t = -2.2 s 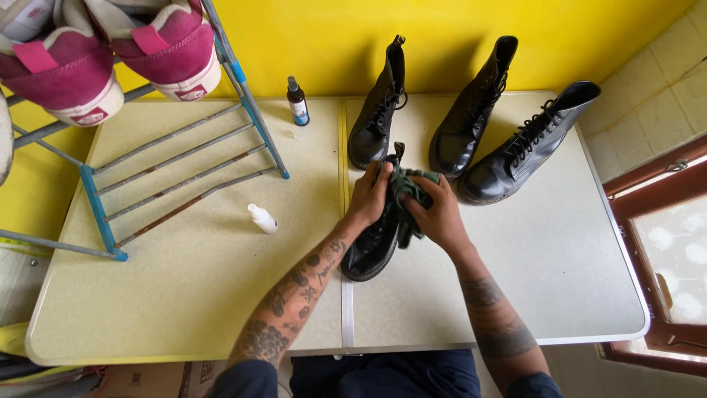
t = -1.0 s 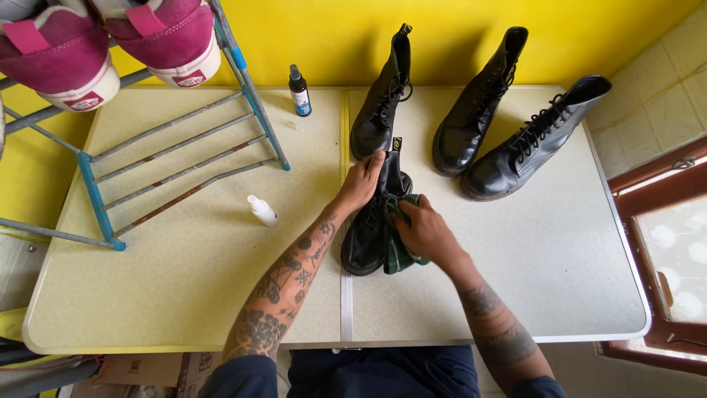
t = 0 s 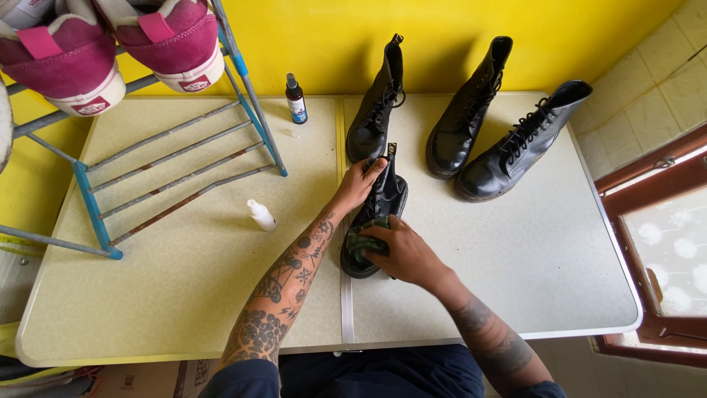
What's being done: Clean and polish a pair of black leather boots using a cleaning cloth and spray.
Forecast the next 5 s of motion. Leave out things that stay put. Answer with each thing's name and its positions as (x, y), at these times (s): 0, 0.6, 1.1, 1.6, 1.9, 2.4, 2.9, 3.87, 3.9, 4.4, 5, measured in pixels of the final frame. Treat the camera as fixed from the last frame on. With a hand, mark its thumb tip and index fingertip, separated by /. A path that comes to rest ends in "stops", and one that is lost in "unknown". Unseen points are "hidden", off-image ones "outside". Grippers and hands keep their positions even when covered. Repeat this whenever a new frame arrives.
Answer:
green cleaning cloth: (366, 239) (379, 247) (393, 190) (402, 183) (396, 191) (391, 155) (384, 190) (375, 157) (375, 154) (385, 188) (382, 183)
left hand: (383, 164)/(375, 182) (375, 159)/(376, 177) (364, 155)/(376, 163) (389, 188)/(374, 172) (364, 186)/(370, 182) (367, 182)/(373, 185) (352, 176)/(366, 190) (346, 177)/(367, 177) (347, 176)/(367, 177) (348, 174)/(364, 176) (352, 176)/(366, 183)
right hand: (368, 267)/(362, 243) (380, 261)/(368, 242) (388, 209)/(390, 187) (393, 199)/(393, 178) (392, 205)/(390, 182) (386, 168)/(401, 131) (385, 195)/(381, 170) (366, 175)/(375, 145) (367, 175)/(375, 146) (387, 203)/(384, 180) (381, 202)/(382, 175)

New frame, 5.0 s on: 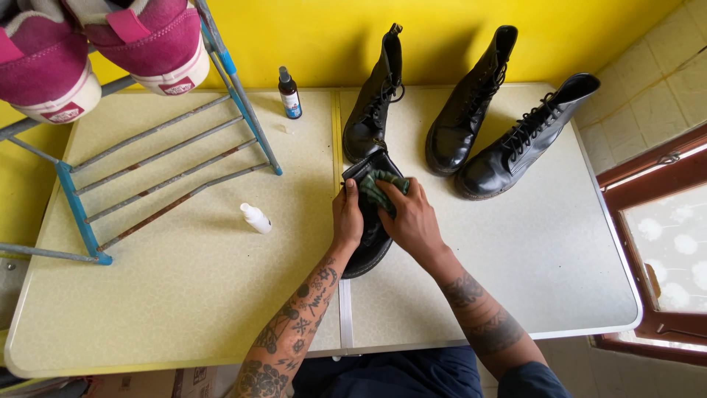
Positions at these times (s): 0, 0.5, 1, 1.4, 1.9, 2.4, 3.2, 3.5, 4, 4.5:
green cleaning cloth: (382, 188) (382, 175) (393, 200) (384, 192) (390, 178) (390, 204) (394, 199) (386, 179) (394, 198) (391, 202)
left hand: (351, 180)/(365, 186) (358, 185)/(372, 189) (356, 185)/(361, 206) (356, 185)/(368, 197) (358, 186)/(368, 201) (356, 185)/(361, 209) (360, 183)/(366, 205) (361, 186)/(370, 204) stops
right hand: (381, 208)/(382, 180) (383, 194)/(386, 168) (394, 216)/(395, 190) (383, 212)/(387, 184) (387, 197)/(390, 169) (395, 218)/(396, 193) (393, 217)/(394, 189) (385, 197)/(388, 167) (394, 216)/(396, 189) (391, 219)/(394, 192)

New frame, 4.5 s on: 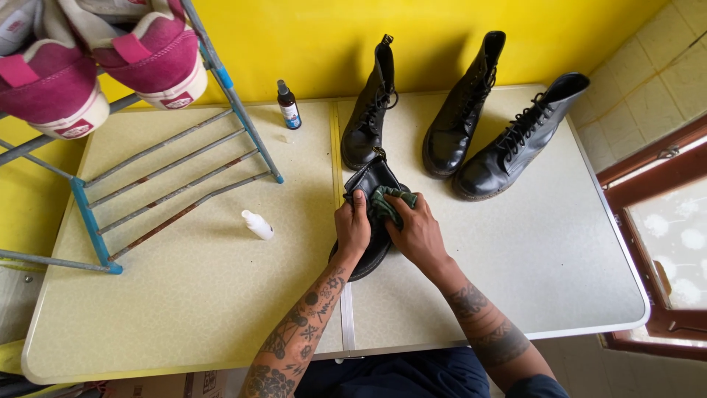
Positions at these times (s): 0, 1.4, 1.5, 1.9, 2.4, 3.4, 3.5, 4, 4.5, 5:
green cleaning cloth: (388, 203) (377, 193) (382, 202) (398, 203) (377, 176) (379, 190) (380, 193) (393, 184) (382, 194) (434, 173)
left hand: (359, 191)/(367, 208) (354, 190)/(367, 204) (352, 189)/(364, 205) (355, 191)/(363, 210) (358, 192)/(371, 196) (355, 191)/(343, 172) (354, 189)/(345, 172) stops
right hand: (388, 220)/(390, 193) (371, 209)/(376, 180) (376, 213)/(381, 186) (391, 200)/(394, 184) (373, 185)/(376, 163) (378, 196)/(375, 175) (381, 199)/(378, 181) (388, 195)/(384, 172) (381, 197)/(380, 176) (443, 163)/(420, 158)

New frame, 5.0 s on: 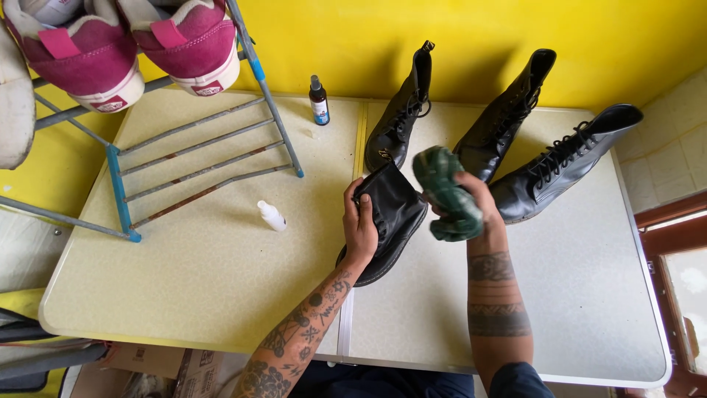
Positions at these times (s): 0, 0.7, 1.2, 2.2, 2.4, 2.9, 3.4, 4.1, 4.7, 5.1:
black leather boot: (387, 221) (378, 230) (378, 232) (378, 230) (377, 230) (377, 231) (379, 240) (378, 232) stops
green cleaning cloth: (446, 193) (391, 207) (393, 189) (392, 215) (394, 204) (393, 211) (390, 193) (397, 199) (395, 227) (393, 194)
left hand: (364, 196)/(361, 179) (363, 196)/(357, 180) (366, 198)/(367, 192) (363, 198)/(366, 200) (363, 197)/(365, 197) (367, 198)/(369, 199) (374, 203)/(373, 202) (374, 199)/(380, 199) (366, 190)/(374, 201) (370, 192)/(381, 191)
right hand: (456, 185)/(435, 176) (387, 220)/(394, 197) (389, 204)/(396, 180) (391, 229)/(397, 204) (389, 219)/(396, 197) (389, 224)/(397, 201) (382, 207)/(390, 180) (389, 210)/(393, 183) (392, 232)/(399, 206) (390, 209)/(396, 182)

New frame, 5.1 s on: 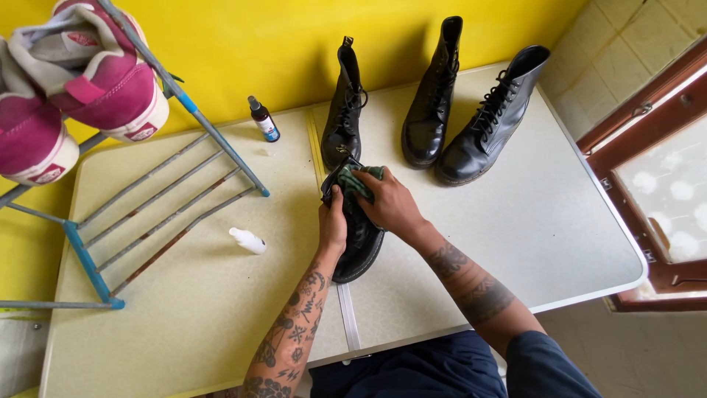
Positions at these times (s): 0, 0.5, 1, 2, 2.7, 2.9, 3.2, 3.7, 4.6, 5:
green cleaning cloth: (357, 180) (372, 193) (360, 191) (375, 217) (356, 197) (362, 199) (359, 175) (360, 189) (358, 187) (352, 168)
left hand: (335, 185)/(347, 182) (337, 185)/(337, 179) (338, 188)/(338, 186) (332, 189)/(339, 191) (332, 188)/(339, 190) (333, 186)/(339, 190) (332, 187)/(340, 185) (333, 183)/(343, 185) (330, 187)/(338, 186) (323, 194)/(324, 193)
right hand: (358, 195)/(356, 168) (369, 201)/(367, 182) (358, 200)/(361, 178) (370, 222)/(374, 200) (356, 208)/(360, 184) (361, 209)/(365, 185) (353, 190)/(356, 165) (360, 204)/(361, 180) (363, 193)/(359, 175) (350, 180)/(345, 155)

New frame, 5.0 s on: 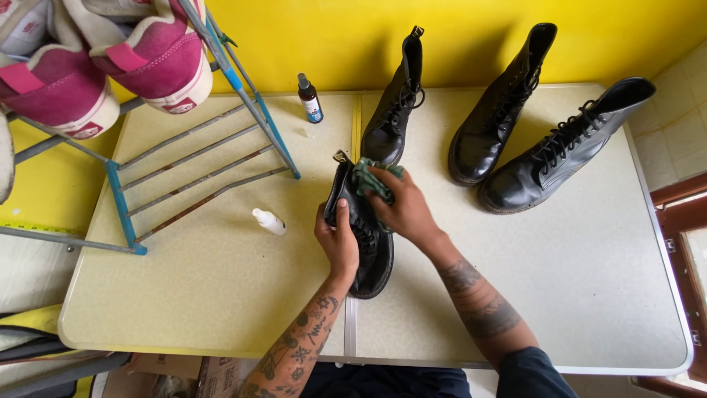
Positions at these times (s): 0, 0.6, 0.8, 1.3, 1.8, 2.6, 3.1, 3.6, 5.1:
black leather boot: (361, 230) (357, 236) (362, 234) (359, 245) (356, 237) (344, 232) (351, 232) stops
green cleaning cloth: (374, 184) (377, 214) (373, 205) (383, 240) (364, 204) (357, 253) (366, 288) (365, 277) (365, 271)
left hand: (340, 203)/(343, 200) (331, 188)/(328, 180) (335, 190)/(331, 179) (352, 196)/(346, 180) (332, 190)/(338, 181) (334, 175)/(343, 181) (348, 172)/(353, 185) (344, 173)/(350, 181) (340, 179)/(347, 183)
right hand: (371, 196)/(371, 168) (373, 228)/(367, 208) (369, 220)/(366, 193) (376, 238)/(373, 221) (361, 219)/(362, 191) (357, 266)/(348, 242) (372, 293)/(356, 274) (371, 284)/(359, 268) (371, 282)/(359, 270)

